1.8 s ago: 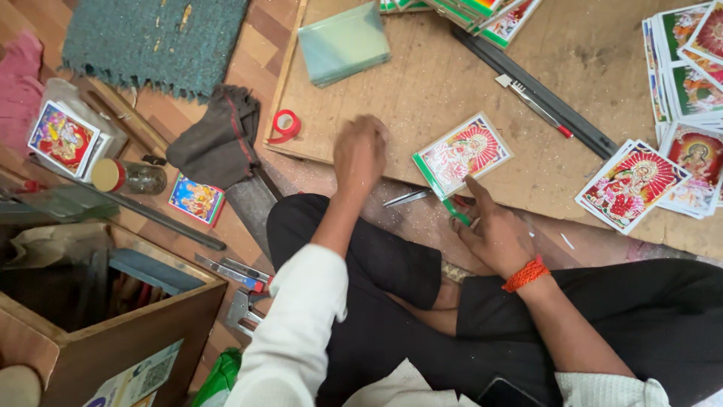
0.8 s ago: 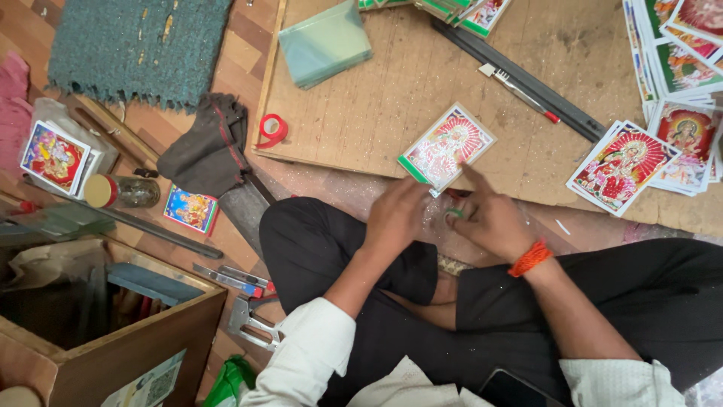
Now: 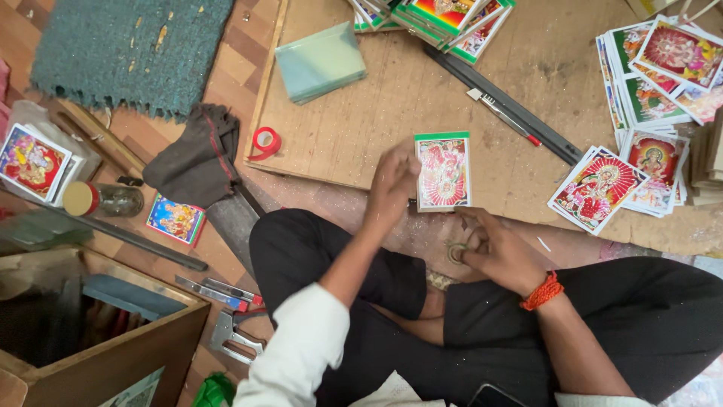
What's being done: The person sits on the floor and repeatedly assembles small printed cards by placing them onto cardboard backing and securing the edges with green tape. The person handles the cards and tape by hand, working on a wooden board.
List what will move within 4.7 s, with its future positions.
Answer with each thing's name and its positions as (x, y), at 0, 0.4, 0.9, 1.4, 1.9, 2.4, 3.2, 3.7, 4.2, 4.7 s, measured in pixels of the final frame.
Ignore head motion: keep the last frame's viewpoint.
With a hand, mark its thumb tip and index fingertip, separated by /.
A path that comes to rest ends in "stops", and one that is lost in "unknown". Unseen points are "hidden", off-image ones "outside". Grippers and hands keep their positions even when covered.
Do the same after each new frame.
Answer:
printed deity card on backing with green tape: (443, 172) (453, 188) (459, 192) (456, 193) (460, 160) stops
green tape roll: (458, 252) (456, 266) (452, 269) (462, 275) (456, 219) (458, 217) (468, 218) (466, 216) (465, 218) (453, 214)
left hand: (414, 168)/(411, 149) (425, 209)/(421, 204) (438, 210)/(444, 188) (413, 213)/(412, 207) (400, 178)/(400, 166) (434, 210)/(443, 212) (414, 168)/(408, 166) (415, 169)/(409, 167) (415, 171)/(410, 167) (418, 184)/(406, 154)
right hand: (458, 257)/(456, 211) (452, 269)/(433, 224) (450, 273)/(442, 234) (463, 274)/(463, 235) (460, 228)/(461, 217) (467, 224)/(470, 211) (463, 223)/(466, 214) (463, 221)/(460, 208) (465, 227)/(457, 207) (468, 229)/(461, 209)

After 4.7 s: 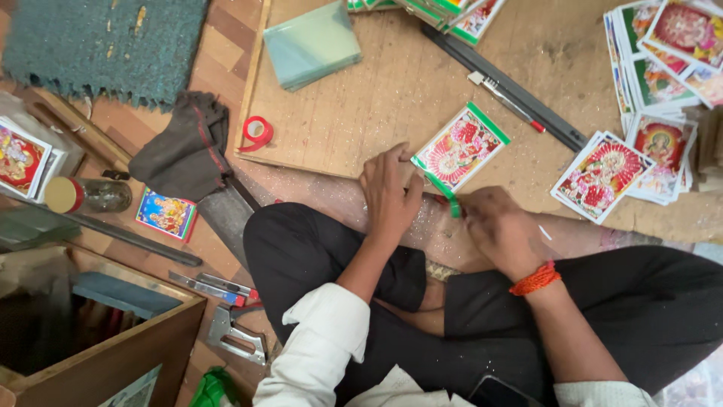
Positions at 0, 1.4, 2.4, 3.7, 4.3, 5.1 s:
green tape roll: (455, 207) (446, 205) (449, 202) (450, 207) (455, 215) (525, 194)
left hand: (419, 175)/(405, 144) (416, 163)/(411, 155) (439, 192)/(424, 158) (434, 224)/(445, 213) (433, 223)/(442, 214) (462, 203)/(459, 156)
right hand: (471, 222)/(464, 201) (458, 214)/(449, 152) (472, 219)/(484, 199) (454, 211)/(471, 179) (455, 217)/(468, 176) (531, 199)/(543, 182)

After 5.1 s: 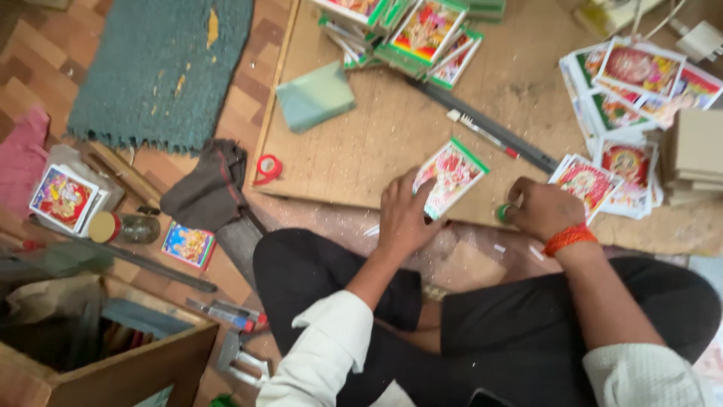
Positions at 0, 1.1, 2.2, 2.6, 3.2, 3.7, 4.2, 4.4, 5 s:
printed deity card on backing with green tape: (448, 177) (438, 22) stops
plain cardboard backing: (700, 141) outside (414, 191) (406, 194) (417, 192) (415, 184) (404, 185) (401, 185) (409, 182)
red printed deity card: (585, 184) (585, 184) (585, 184) (585, 184) (574, 196) (631, 124) (562, 126) (455, 169) (414, 181)
left hand: (443, 219)/(434, 177) (369, 180)/(371, 165) (316, 149)/(303, 137) (284, 119)/(261, 108) (402, 218)/(392, 187) (412, 222)/(399, 182) (365, 190)/(355, 170) (366, 191)/(359, 173) (383, 194)/(373, 180)
right hand: (506, 214)/(516, 199) (689, 165)/outside (447, 166)/(445, 151) (469, 179)/(468, 168) (590, 185)/(606, 155) (652, 141)/(658, 135) (586, 132)/(590, 128) (477, 160)/(484, 138) (445, 168)/(453, 154)

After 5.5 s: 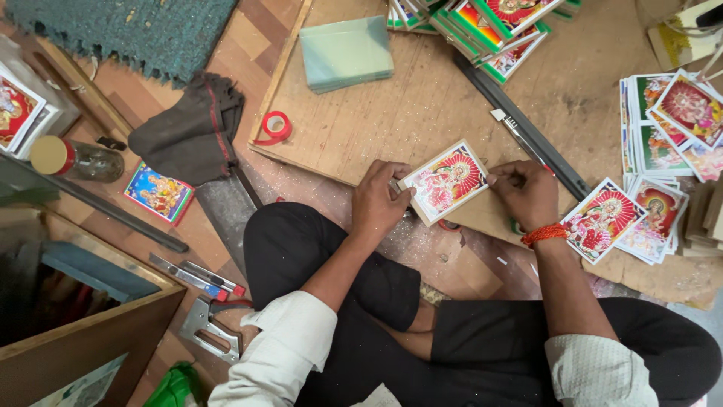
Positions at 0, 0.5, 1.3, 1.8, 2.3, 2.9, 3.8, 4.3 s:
green tape roll: (516, 226) (516, 226) (516, 226) (516, 226) (478, 234) (455, 240) (449, 247) (447, 246)
left hand: (412, 191)/(406, 171) (413, 191)/(408, 170) (411, 192)/(406, 171) (414, 182)/(410, 165) (453, 259)/(456, 237) (438, 234)/(437, 231) (408, 184)/(404, 181) (411, 184)/(403, 165)
right hand: (491, 180)/(497, 173) (490, 179)/(496, 173) (490, 179)/(496, 174) (539, 213)/(545, 203) (483, 236)/(487, 221) (455, 249)/(463, 241) (443, 249)/(442, 230) (442, 248)/(439, 229)

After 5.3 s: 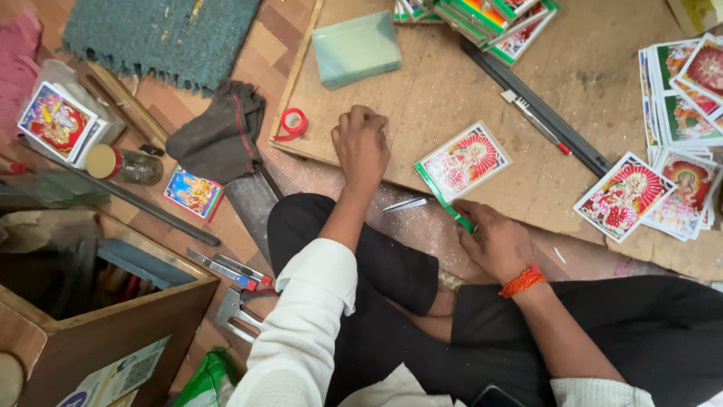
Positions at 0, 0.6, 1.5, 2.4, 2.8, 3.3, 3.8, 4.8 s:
green tape roll: (465, 224) (465, 224) (473, 233) (554, 181) (570, 178) (570, 177) (505, 191) (480, 206)
plain cardboard backing: (464, 163) (466, 163) (467, 162) (470, 160) (492, 180) (499, 162) (487, 160) (487, 160)
red printed deity card: (464, 163) (466, 163) (467, 162) (470, 160) (492, 180) (499, 162) (487, 160) (487, 160)
left hand: (378, 135)/(383, 120) (425, 224)/(441, 209) (424, 196)/(428, 181) (458, 208)/(447, 175) (496, 238)/(482, 209) (475, 190)/(486, 144) (501, 210)/(499, 196) (455, 199)/(458, 193)
right hand: (459, 228)/(457, 204) (460, 231)/(470, 186) (470, 235)/(479, 186) (565, 179)/(571, 159) (585, 178)/(587, 159) (585, 177)/(581, 158) (514, 197)/(511, 178) (491, 214)/(489, 201)

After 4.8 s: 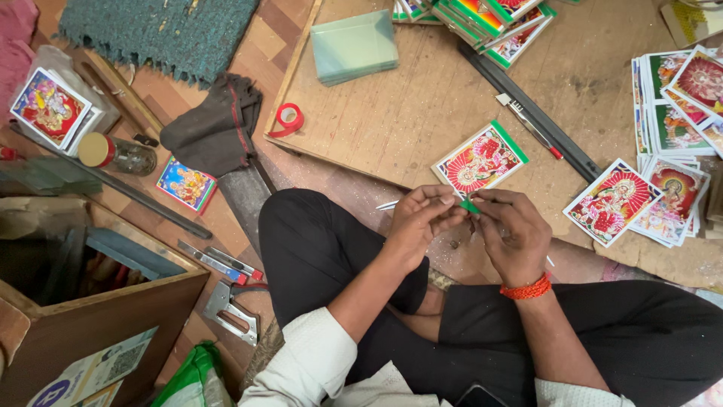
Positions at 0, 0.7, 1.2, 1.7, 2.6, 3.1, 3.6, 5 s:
green tape roll: (470, 206) (468, 209) (464, 212) (477, 223) (476, 224) (474, 225) (473, 225) hidden
left hand: (446, 198)/(449, 193) (455, 215)/(460, 208) (451, 210)/(452, 209) (438, 168)/(432, 167) (437, 166)/(432, 165) (437, 166)/(431, 166) (437, 167)/(430, 166) (467, 202)/(444, 146)
right hand: (480, 213)/(478, 200) (474, 218)/(475, 211) (466, 219)/(469, 212) (476, 224)/(471, 216) (475, 225)/(468, 212) stops

